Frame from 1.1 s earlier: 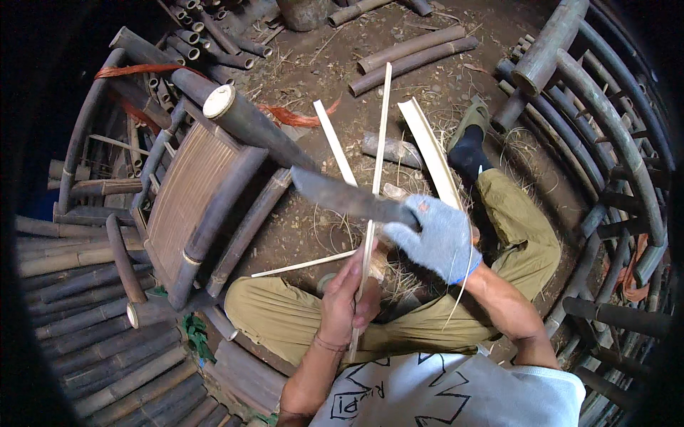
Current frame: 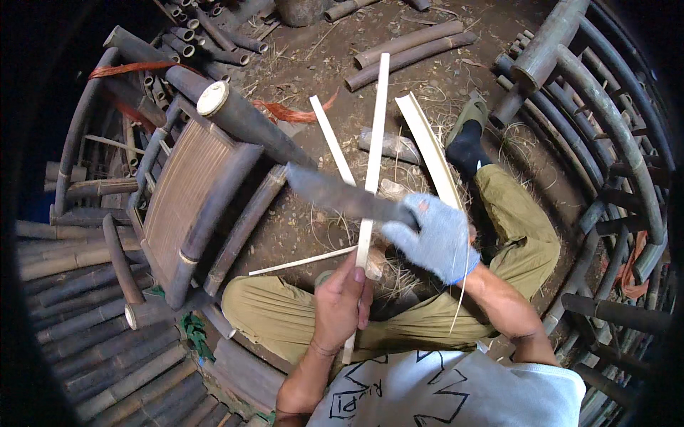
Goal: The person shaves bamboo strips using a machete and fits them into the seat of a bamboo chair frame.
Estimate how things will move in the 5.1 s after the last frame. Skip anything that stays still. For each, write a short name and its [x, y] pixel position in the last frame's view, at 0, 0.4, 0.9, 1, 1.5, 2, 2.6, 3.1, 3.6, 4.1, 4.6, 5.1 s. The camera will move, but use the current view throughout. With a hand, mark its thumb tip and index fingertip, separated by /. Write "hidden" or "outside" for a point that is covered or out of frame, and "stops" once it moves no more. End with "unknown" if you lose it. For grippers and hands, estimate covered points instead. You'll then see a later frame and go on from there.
machete with wooden handle: [370, 206] [409, 131] [378, 175] [396, 171] [355, 216] [385, 179] [449, 107] [360, 231] [413, 138] [449, 136] [374, 197] [379, 218]
long bamboo strip with brown outer skin: [369, 208] [370, 254] [320, 291] [341, 278] [343, 221] [362, 226] [352, 252] [355, 213] [372, 257] [358, 249] [363, 240] [361, 258]
left hand: [358, 267]/[367, 251] [347, 325]/[356, 301] [343, 241]/[343, 221] [350, 243]/[351, 218] [342, 266]/[349, 250] [349, 300]/[351, 279] [333, 333]/[337, 313] [347, 262]/[358, 246] [348, 317]/[351, 292] [333, 318]/[346, 299] [341, 293]/[360, 271] [327, 327]/[348, 307]
right hand: [384, 230]/[406, 218] [425, 159]/[442, 155] [375, 203]/[385, 222] [377, 192]/[383, 206] [378, 234]/[399, 221] [396, 200]/[419, 192] [450, 139]/[456, 150] [377, 256]/[396, 236] [421, 173]/[439, 168] [433, 156]/[442, 158] [390, 214]/[410, 197] [406, 203]/[426, 195]

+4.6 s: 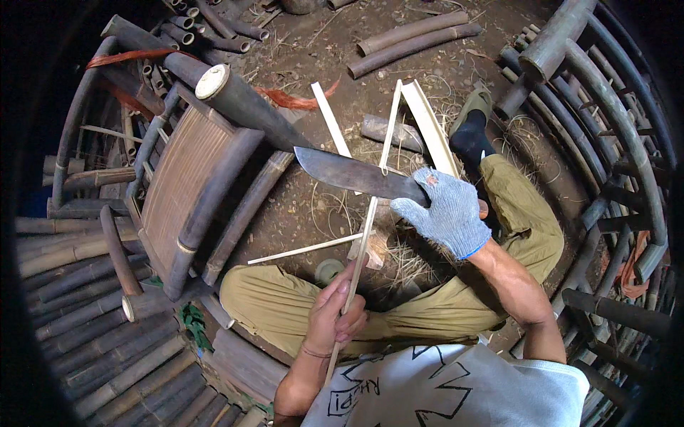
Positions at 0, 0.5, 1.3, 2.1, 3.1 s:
machete with wooden handle: [379, 181] [384, 204] [414, 137] [380, 188] [380, 188]
long bamboo strip with brown outer skin: [367, 227] [363, 246] [377, 256] [162, 156] [170, 157]
left hand: [343, 282]/[362, 259] [328, 317]/[349, 297] [356, 311]/[367, 292] [153, 161]/[156, 165] [169, 157]/[171, 162]
right hand: [395, 200]/[415, 183] [411, 189]/[431, 182] [434, 162]/[446, 157] [364, 73]/[372, 49] [225, 76]/[225, 58]

